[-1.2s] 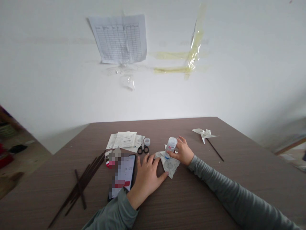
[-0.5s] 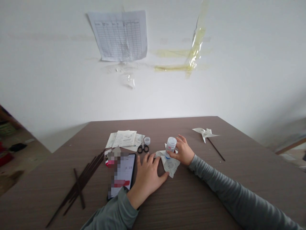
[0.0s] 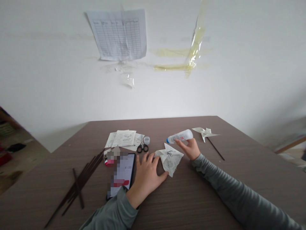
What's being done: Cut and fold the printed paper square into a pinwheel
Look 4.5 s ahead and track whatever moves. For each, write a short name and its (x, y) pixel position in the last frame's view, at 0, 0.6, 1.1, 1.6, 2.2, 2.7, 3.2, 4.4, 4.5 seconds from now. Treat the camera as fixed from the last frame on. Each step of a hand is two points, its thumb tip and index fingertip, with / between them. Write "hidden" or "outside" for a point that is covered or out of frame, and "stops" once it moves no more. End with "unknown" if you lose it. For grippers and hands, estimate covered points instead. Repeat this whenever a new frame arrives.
white glue bottle with blue top: (173, 140) (177, 134) (176, 136) (178, 136) (177, 137) (165, 133) (154, 134) stops
partly folded printed paper pinwheel: (169, 158) (169, 159) (168, 159) (168, 159) (167, 160) (165, 159) (163, 158) stops
left hand: (163, 172)/(161, 159) (161, 171)/(160, 159) (159, 172)/(160, 160) (158, 172)/(160, 160) (157, 172)/(160, 161) (154, 172)/(156, 160) (152, 172)/(155, 160) (155, 171)/(158, 157) (156, 171)/(158, 157)

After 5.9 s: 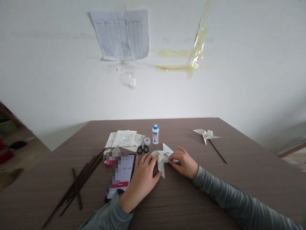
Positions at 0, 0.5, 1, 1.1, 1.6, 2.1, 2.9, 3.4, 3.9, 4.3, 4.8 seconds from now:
left hand: (157, 173)/(160, 157) (160, 170)/(162, 159) (160, 170)/(162, 154) (160, 170)/(163, 155) (161, 170)/(164, 159) (161, 171)/(165, 159) (162, 171)/(164, 158) stops
right hand: (169, 163)/(167, 164) (168, 160)/(164, 156) (168, 158)/(165, 160) stops

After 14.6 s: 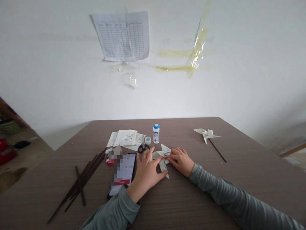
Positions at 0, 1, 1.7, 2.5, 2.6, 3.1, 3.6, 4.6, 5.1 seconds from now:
left hand: (165, 172)/(164, 158) (164, 171)/(164, 160) (162, 170)/(163, 158) (155, 165)/(161, 155) (154, 165)/(161, 155) (154, 164)/(160, 154) (154, 164)/(158, 157) (147, 162)/(152, 155) (147, 162)/(151, 156)
right hand: (165, 157)/(164, 162) (166, 157)/(166, 162) (167, 157)/(168, 164) (172, 154)/(165, 152) (172, 155)/(165, 153) (174, 158)/(169, 157) (173, 160)/(171, 159) (163, 140)/(154, 137) (161, 139)/(151, 137)

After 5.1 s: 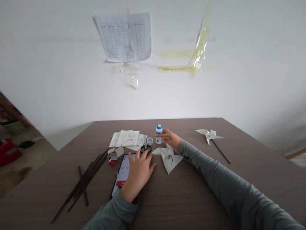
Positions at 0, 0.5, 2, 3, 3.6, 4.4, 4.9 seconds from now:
white glue bottle with blue top: (159, 134) (175, 130) (176, 143) (173, 145) (181, 139) (182, 136) (181, 138)
left hand: (150, 163)/(154, 157) (154, 163)/(157, 155) (163, 168)/(161, 156) stops
right hand: (164, 139)/(153, 137) (179, 134)/(169, 131) (169, 150)/(174, 151) (166, 152)/(174, 153) (172, 145)/(175, 145) (183, 140)/(177, 135) (179, 141)/(185, 143)

